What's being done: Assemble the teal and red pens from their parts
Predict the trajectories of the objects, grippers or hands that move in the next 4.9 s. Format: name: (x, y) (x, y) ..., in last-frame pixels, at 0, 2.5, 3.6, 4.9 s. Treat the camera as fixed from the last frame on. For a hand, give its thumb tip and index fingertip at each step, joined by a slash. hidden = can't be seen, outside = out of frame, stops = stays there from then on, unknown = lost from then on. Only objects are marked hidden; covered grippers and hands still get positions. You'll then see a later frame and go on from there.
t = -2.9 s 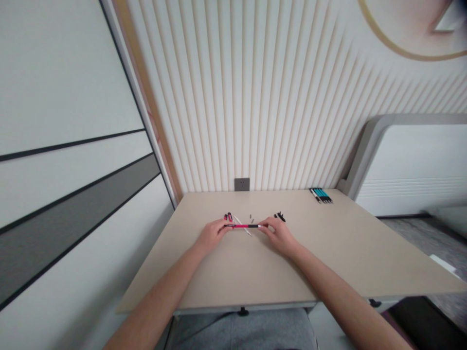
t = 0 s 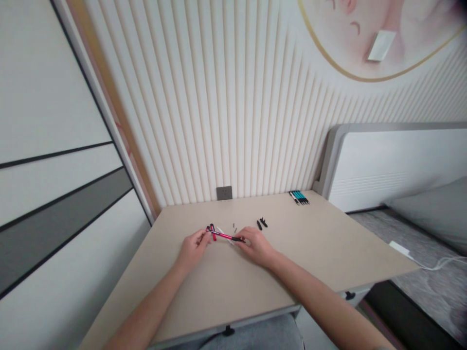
red pen with black grip: (227, 236) (305, 193) (303, 198) (303, 198)
right hand: (237, 243)/(234, 241) (310, 198)/(308, 198) (235, 239)/(234, 243) (217, 237)/(219, 239)

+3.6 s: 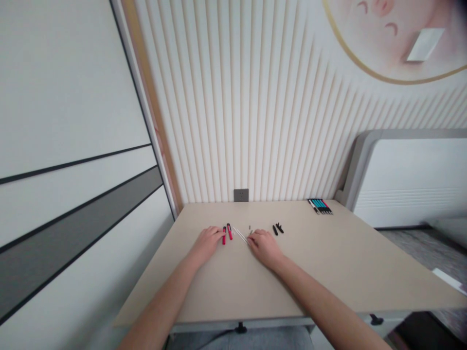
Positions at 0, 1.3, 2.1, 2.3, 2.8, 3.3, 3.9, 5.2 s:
red pen barrel: (224, 235) (220, 229) (232, 240) (233, 241) (234, 237) (228, 229) (230, 236) (229, 234)
left hand: (221, 238)/(228, 237) (219, 232)/(222, 230) (228, 242)/(233, 239) (229, 243)/(234, 240) (230, 241)/(234, 238) (228, 236)/(229, 235) stops
right hand: (250, 239)/(250, 243) (233, 235)/(234, 238) (245, 242)/(241, 242) (244, 241)/(240, 240) (244, 240)/(241, 238) (256, 234)/(252, 232) (252, 244)/(251, 247) (257, 235)/(254, 239)

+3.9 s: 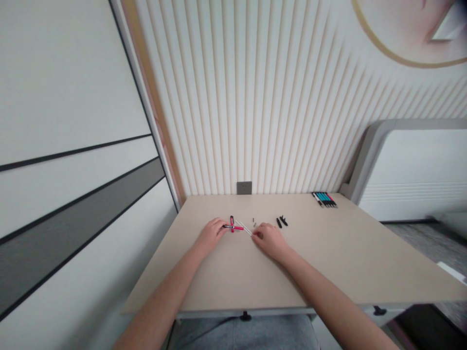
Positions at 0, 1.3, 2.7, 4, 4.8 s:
red pen barrel: (233, 227) (232, 225) (234, 229) (235, 233) (225, 219)
white pen refill: (244, 227) (250, 226) (247, 230) (248, 233) (241, 211)
right hand: (255, 236)/(254, 238) (260, 227)/(258, 230) (254, 231)/(251, 233) (253, 231)/(249, 235) (264, 222)/(261, 221)

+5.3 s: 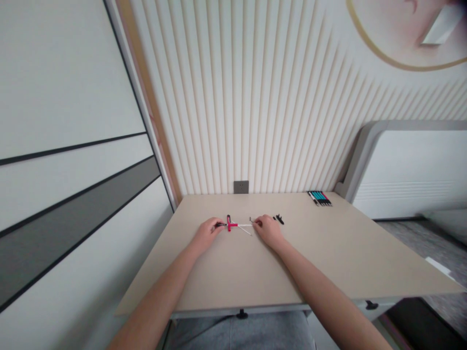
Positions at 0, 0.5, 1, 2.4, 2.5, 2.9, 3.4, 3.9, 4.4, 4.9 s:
black pen grip: (275, 219) hidden hidden hidden hidden (274, 220) (261, 219) (259, 222) (250, 226) (251, 228)
right hand: (255, 223)/(255, 225) (260, 223)/(259, 226) (258, 225)/(257, 227) (255, 226)/(253, 229) (256, 225)/(253, 227) (275, 222)/(276, 224) (263, 220)/(258, 219) (260, 223)/(255, 222) (253, 228)/(247, 228) (251, 229)/(248, 226)

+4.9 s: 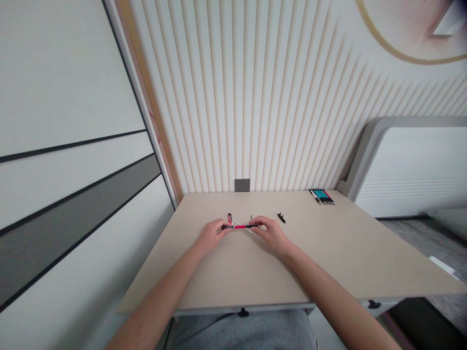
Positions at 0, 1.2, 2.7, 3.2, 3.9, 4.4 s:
right hand: (252, 228)/(249, 225) (254, 221)/(249, 227) (249, 230)/(250, 228) (248, 232)/(246, 229) (253, 226)/(254, 237) (253, 228)/(253, 236)

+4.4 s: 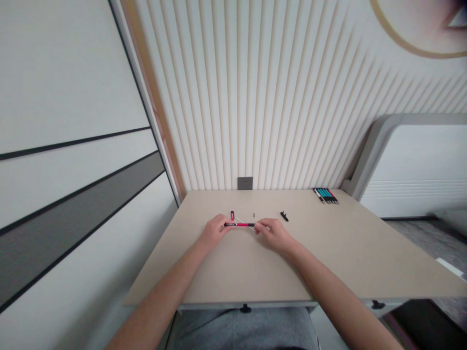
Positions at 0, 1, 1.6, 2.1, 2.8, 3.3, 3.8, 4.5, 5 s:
red pen barrel: (238, 225) (243, 222) (267, 221) (269, 220) (248, 222) (241, 219) (238, 217) stops
black pen grip: (252, 225) (256, 217) (275, 209) (267, 210) (258, 216) (255, 216) (254, 217) (254, 220) (252, 222)
left hand: (234, 227)/(233, 226) (236, 229)/(238, 223) (235, 230)/(238, 225) (235, 231)/(238, 227) (238, 227)/(243, 223) (227, 223)/(233, 220) (223, 220)/(229, 217) (232, 224)/(234, 221) (229, 222)/(231, 219)
right hand: (255, 225)/(255, 233) (259, 219)/(256, 222) (268, 212)/(265, 209) (267, 209)/(266, 208) (262, 211)/(260, 213) (258, 216)/(255, 215) (256, 219)/(252, 217) (257, 217)/(256, 229) (286, 212)/(286, 213)

